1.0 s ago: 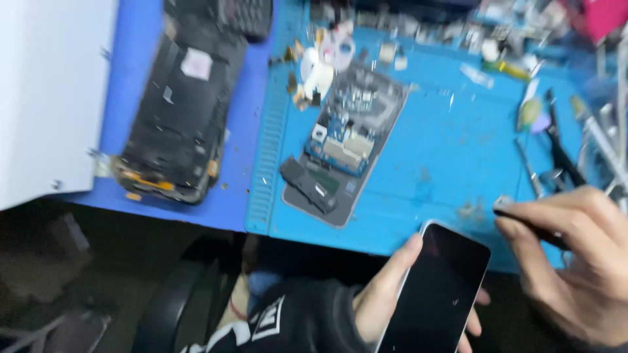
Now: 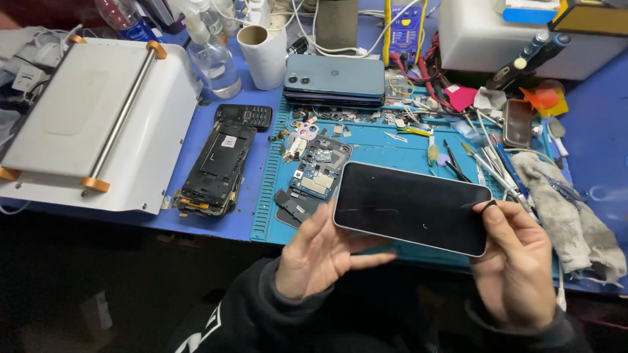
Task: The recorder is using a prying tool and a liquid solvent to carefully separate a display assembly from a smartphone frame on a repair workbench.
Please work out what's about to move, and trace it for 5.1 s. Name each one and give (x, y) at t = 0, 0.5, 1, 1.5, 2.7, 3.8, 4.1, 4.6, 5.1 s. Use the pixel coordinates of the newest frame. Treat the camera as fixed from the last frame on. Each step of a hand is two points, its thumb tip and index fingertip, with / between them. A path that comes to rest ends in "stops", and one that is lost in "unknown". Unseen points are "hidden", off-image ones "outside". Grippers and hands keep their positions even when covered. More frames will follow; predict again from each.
white-framed smartphone with black screen: (412, 209) (282, 227) (326, 216) (409, 227) (361, 224) (369, 214) (371, 217) (369, 223) (366, 227)
small black prying pick: (490, 204) (453, 253) (404, 269) (460, 180) (418, 229) hidden hidden hidden hidden
left hand: (322, 205)/(368, 188) (206, 223)/(287, 187) (333, 228)/(301, 170) (290, 213)/(386, 204) (296, 252)/(356, 195) (311, 222)/(326, 166) (307, 220)/(341, 175) (306, 224)/(350, 179) (309, 231)/(351, 183)
right hand: (489, 216)/(483, 207) (452, 263)/(445, 262) (409, 268)/(399, 271) (471, 182)/(462, 179) (420, 231)/(425, 218) (410, 228)/(417, 219) (409, 229)/(415, 221) (407, 227)/(414, 220) (401, 217)/(407, 212)

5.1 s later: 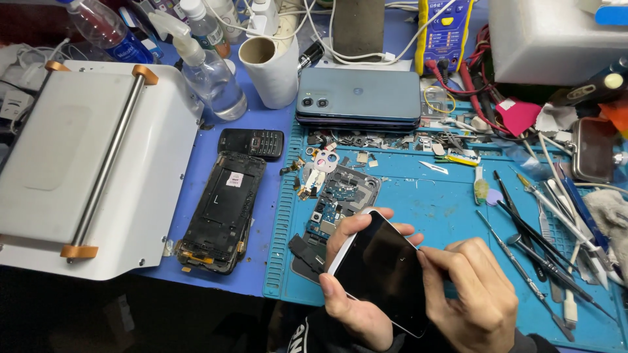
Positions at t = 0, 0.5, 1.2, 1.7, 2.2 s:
right hand: (425, 254)/(432, 250) (418, 246)/(425, 243) (419, 248)/(424, 241) (434, 265)/(438, 254) (441, 276)/(444, 263)

